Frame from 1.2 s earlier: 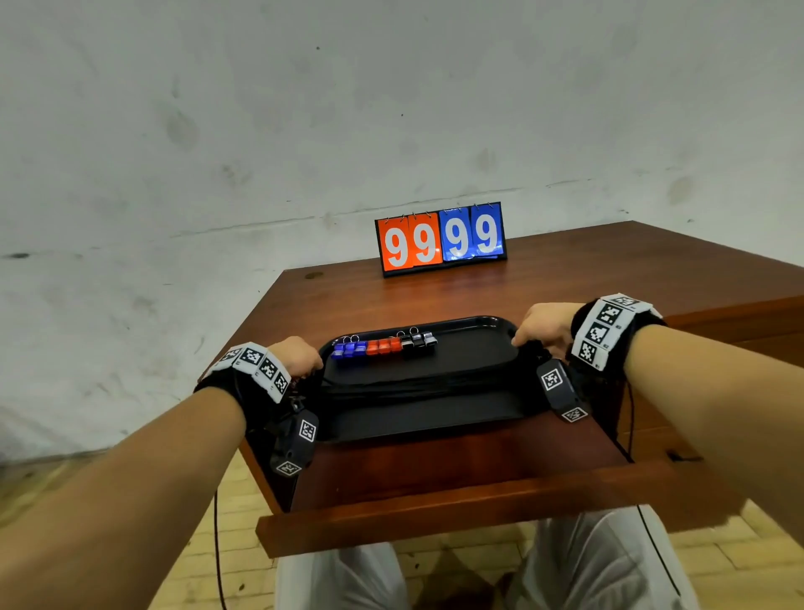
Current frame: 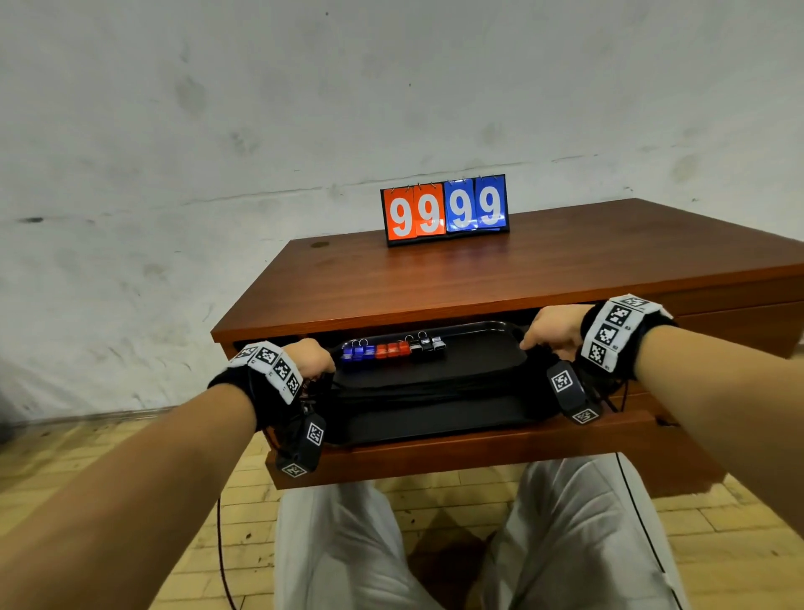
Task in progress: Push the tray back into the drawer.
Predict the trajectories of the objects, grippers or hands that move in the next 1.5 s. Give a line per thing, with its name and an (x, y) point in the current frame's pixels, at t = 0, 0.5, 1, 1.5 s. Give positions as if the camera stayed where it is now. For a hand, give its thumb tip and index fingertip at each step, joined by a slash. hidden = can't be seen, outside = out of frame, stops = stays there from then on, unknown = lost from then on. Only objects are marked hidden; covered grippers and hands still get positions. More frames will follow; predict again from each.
left hand: (332, 369)/(325, 374) (342, 370)/(340, 371) (348, 376)/(341, 374) (351, 375)/(339, 374)

